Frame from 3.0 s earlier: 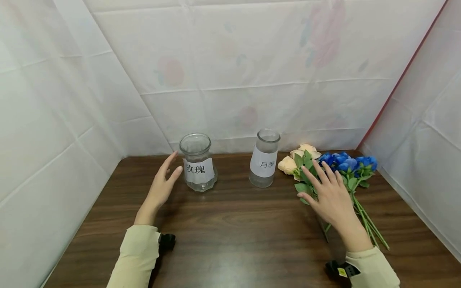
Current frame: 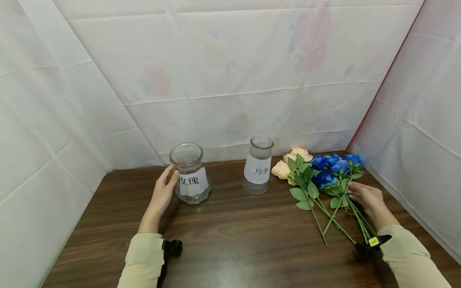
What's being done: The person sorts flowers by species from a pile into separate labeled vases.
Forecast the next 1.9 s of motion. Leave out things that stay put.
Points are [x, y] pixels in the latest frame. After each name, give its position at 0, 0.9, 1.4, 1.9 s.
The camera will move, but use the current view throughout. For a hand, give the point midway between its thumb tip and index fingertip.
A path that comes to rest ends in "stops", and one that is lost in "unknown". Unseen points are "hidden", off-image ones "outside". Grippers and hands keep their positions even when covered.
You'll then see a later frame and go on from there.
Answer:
blue rose: [351, 174] [370, 151] [376, 145] [361, 132]
right hand: [342, 182] [363, 163] [366, 161] [344, 154]

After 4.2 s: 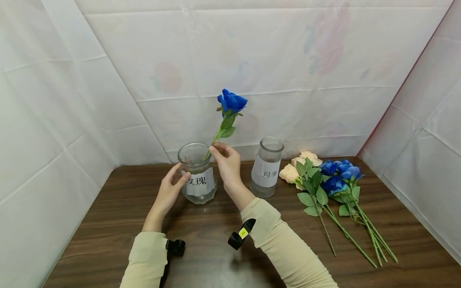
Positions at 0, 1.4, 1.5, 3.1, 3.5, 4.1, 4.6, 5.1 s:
blue rose: [351, 181] [351, 181] [351, 181] [353, 190] [360, 191] [359, 175] [357, 158] [339, 141]
right hand: [204, 146] [306, 185] [315, 186] [355, 207] [362, 205] unknown

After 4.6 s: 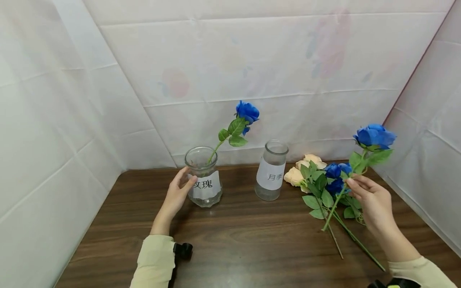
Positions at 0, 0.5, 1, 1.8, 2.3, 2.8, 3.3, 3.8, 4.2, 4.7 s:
blue rose: [362, 160] [344, 143] [317, 130] [269, 120] [257, 130] [241, 131] [234, 133] [230, 136] stops
right hand: [344, 178] [320, 163] [288, 147] [239, 131] [227, 140] [215, 146] [213, 150] [242, 171] [285, 184] [336, 188]

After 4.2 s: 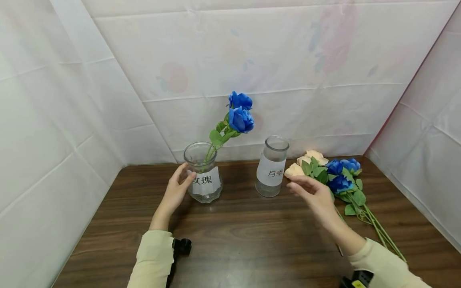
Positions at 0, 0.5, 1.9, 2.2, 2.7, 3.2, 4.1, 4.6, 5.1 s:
dark blue rose: [342, 188] [342, 188] [354, 185] [365, 178] [365, 161] [329, 135] [259, 128] [239, 135] [227, 136]
right hand: [285, 181] [337, 186] [356, 193] [365, 184] [357, 162] [321, 137] [249, 128] [225, 135] [211, 143]

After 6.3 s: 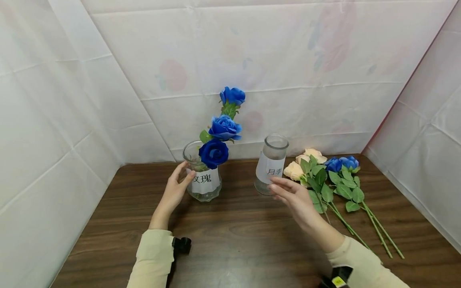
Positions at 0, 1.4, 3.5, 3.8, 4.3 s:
leafy blue rose: [350, 178] [350, 178] hidden [326, 135] [291, 120]
right hand: [265, 183] [360, 196] unknown

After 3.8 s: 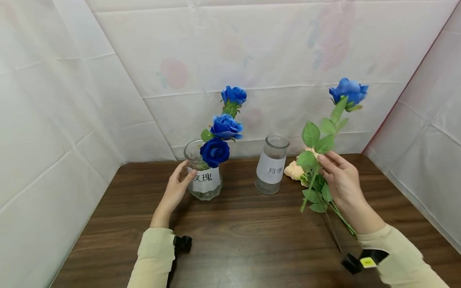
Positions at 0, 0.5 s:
leafy blue rose: [328, 134] [293, 119]
right hand: [316, 154] [273, 134]

